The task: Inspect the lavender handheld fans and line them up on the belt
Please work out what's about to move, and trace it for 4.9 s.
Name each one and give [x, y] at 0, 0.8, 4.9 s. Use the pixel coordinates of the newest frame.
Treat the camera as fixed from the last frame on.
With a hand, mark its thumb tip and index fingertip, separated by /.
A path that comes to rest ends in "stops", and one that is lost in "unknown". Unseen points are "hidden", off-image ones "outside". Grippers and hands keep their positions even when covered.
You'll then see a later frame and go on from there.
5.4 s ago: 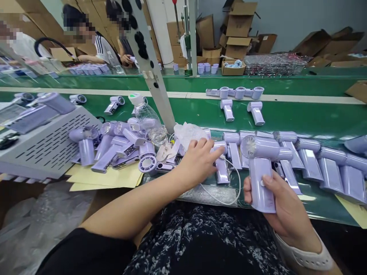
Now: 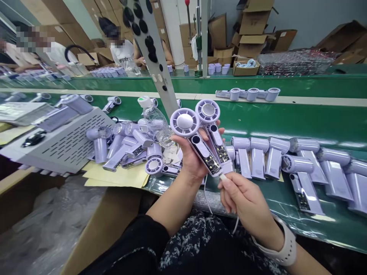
lavender handheld fan: [196, 141] [197, 153] [223, 162]
lavender handheld fan: [214, 130] [200, 141] hidden
white charging cable: [232, 231] [224, 240] hidden
left hand: [171, 130]/[204, 142] [159, 144]/[194, 153] unknown
right hand: [219, 176]/[216, 192] [202, 185]/[202, 197] unknown

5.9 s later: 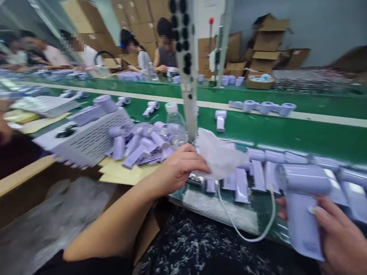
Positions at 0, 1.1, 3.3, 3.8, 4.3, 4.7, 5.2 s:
lavender handheld fan: [303, 205] [268, 183] hidden hidden hidden hidden hidden
lavender handheld fan: hidden [202, 115] [202, 115] [199, 114] [219, 102] [252, 168] [277, 154]
lavender handheld fan: [221, 119] [221, 119] [221, 119] [220, 119] [239, 109] [245, 172] [239, 151]
white translucent bag: [219, 156] [227, 151] hidden hidden hidden hidden hidden
left hand: [190, 163]/[206, 171] [234, 143]/[224, 150] unknown
right hand: [310, 203]/[299, 195] [272, 188]/[267, 177] [264, 140]/[261, 140] [202, 114]/[204, 110] [230, 118]/[231, 125] [262, 195]/[256, 179] [261, 198]/[255, 209]

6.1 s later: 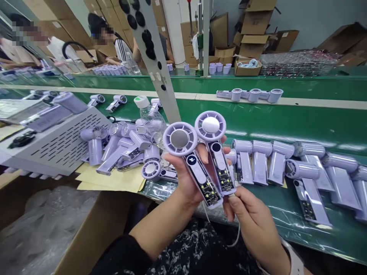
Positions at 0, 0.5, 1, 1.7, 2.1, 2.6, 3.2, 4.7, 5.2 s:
lavender handheld fan: [192, 161] [205, 172] [219, 170] [233, 168] [231, 168] [228, 170] [226, 170] [230, 179] [228, 173]
lavender handheld fan: [217, 149] [224, 153] [256, 150] [269, 176] [269, 177] [269, 180] [270, 183] [269, 187] [282, 201]
white charging cable: [231, 245] [229, 252] [238, 231] stops
left hand: [170, 151]/[207, 165] [179, 169]/[215, 173] unknown
right hand: [227, 194]/[226, 214] [237, 188]/[233, 212] [248, 178]/[241, 157] [259, 188]/[257, 170] [260, 188]/[255, 170] [264, 185]/[256, 173] [264, 190]/[259, 174] [279, 183]/[263, 181] [293, 189]/[273, 188]

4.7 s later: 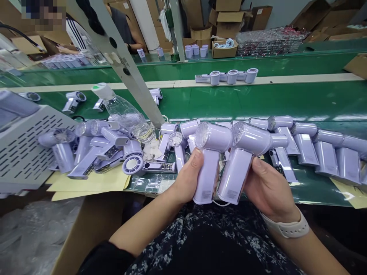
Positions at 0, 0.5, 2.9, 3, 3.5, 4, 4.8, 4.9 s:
lavender handheld fan: [210, 159] [207, 153] [193, 141] [193, 141] [193, 141] [193, 141] hidden hidden
lavender handheld fan: [242, 158] [251, 167] hidden hidden hidden hidden hidden hidden
lavender handheld fan: [178, 150] [178, 150] [178, 150] [178, 150] [112, 160] [130, 151] [162, 144] [162, 146]
lavender handheld fan: [155, 95] [155, 95] [155, 95] [155, 95] [128, 83] hidden [185, 134] [184, 132]
white charging cable: [221, 205] [221, 205] [221, 205] [221, 205] [221, 205] [221, 205] [223, 219] [218, 220]
left hand: [199, 147]/[215, 166] [216, 156]/[213, 148] unknown
right hand: [251, 154]/[238, 155] [261, 156]/[245, 158] outside [337, 94]/[352, 85] [172, 112]/[173, 107] [185, 108]/[182, 107] [224, 162]/[224, 168] [211, 177]/[208, 180]

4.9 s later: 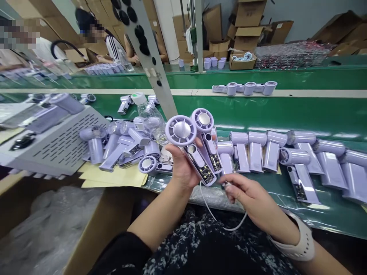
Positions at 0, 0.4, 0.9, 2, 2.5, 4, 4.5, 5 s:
lavender handheld fan: [192, 150] [194, 153] [184, 152] hidden [220, 154] [217, 157] [222, 157] [225, 163]
lavender handheld fan: [208, 139] [205, 143] [198, 142] [254, 154] [271, 163] [261, 167] [266, 167] [283, 174]
white charging cable: [231, 229] [223, 231] [224, 231] [226, 219] stops
left hand: [166, 138]/[199, 147] [169, 144]/[203, 153] [162, 142]/[197, 155] unknown
right hand: [227, 184]/[223, 187] [216, 181]/[218, 197] [218, 194]/[217, 205] [240, 171]/[238, 159] [256, 176]/[251, 167] [255, 172]/[246, 173] [268, 175]/[254, 176] [271, 182]/[257, 182]

